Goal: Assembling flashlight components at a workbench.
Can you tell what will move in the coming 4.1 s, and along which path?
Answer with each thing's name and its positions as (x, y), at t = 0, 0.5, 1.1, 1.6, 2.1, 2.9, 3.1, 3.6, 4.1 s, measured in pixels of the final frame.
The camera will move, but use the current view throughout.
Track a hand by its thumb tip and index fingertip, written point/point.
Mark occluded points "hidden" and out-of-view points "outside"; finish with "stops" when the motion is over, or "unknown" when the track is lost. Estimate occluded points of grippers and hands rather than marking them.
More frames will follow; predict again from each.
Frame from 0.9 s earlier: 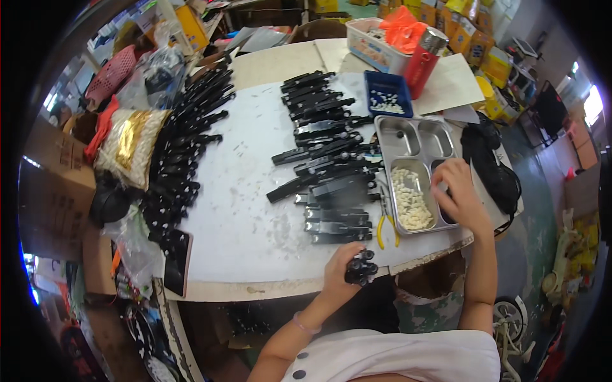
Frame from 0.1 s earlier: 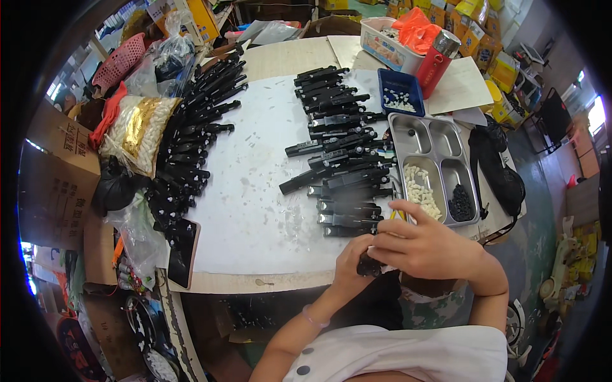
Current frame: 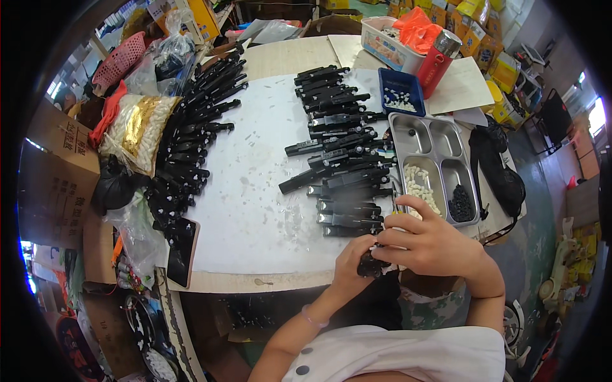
right hand: (397, 255)/(381, 253) (434, 214)/(433, 209) (452, 202)/(454, 197) (454, 192)/(457, 188) (393, 274)/(387, 266) (399, 277)/(386, 268) (404, 274)/(387, 270) (440, 189)/(438, 181) (425, 205)/(426, 198)

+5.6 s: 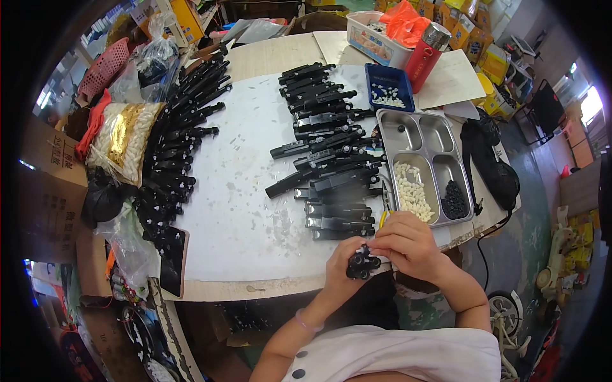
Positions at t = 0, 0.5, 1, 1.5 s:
right hand: (375, 254)/(375, 245) (390, 266)/(393, 259) (415, 197)/(422, 193) (408, 195)/(414, 192)

